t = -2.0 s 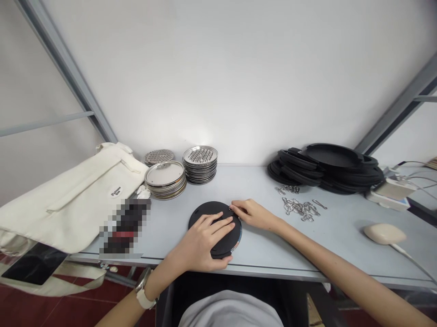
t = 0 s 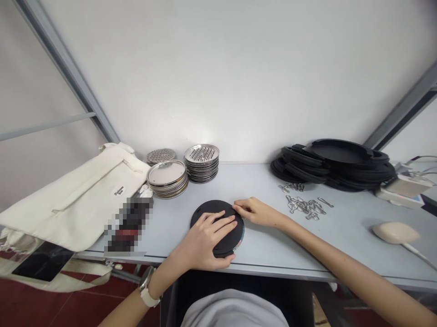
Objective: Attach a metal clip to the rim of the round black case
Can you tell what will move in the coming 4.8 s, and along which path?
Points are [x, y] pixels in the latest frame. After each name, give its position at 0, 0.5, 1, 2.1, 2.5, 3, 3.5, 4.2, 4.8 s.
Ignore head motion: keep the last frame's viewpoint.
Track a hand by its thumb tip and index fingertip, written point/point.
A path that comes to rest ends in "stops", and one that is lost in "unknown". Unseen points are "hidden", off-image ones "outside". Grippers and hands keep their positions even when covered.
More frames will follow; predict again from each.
right hand: [233, 208]/[247, 215] [234, 207]/[242, 212] [233, 204]/[242, 212] [232, 206]/[242, 213] [232, 206]/[241, 214] [232, 207]/[240, 214] [235, 208]/[241, 215] [232, 204]/[240, 213] [233, 205]/[237, 214]

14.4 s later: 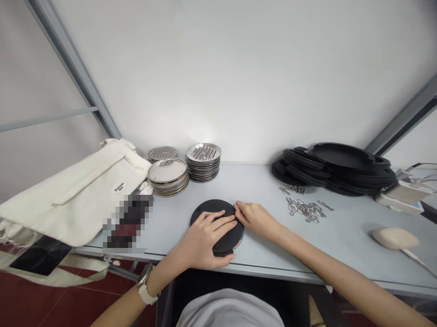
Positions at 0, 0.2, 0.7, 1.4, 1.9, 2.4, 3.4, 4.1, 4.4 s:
right hand: [236, 208]/[240, 214] [236, 208]/[240, 215] [235, 208]/[240, 214] [236, 208]/[240, 214] [236, 210]/[240, 216] [236, 206]/[240, 215] [238, 205]/[234, 207] stops

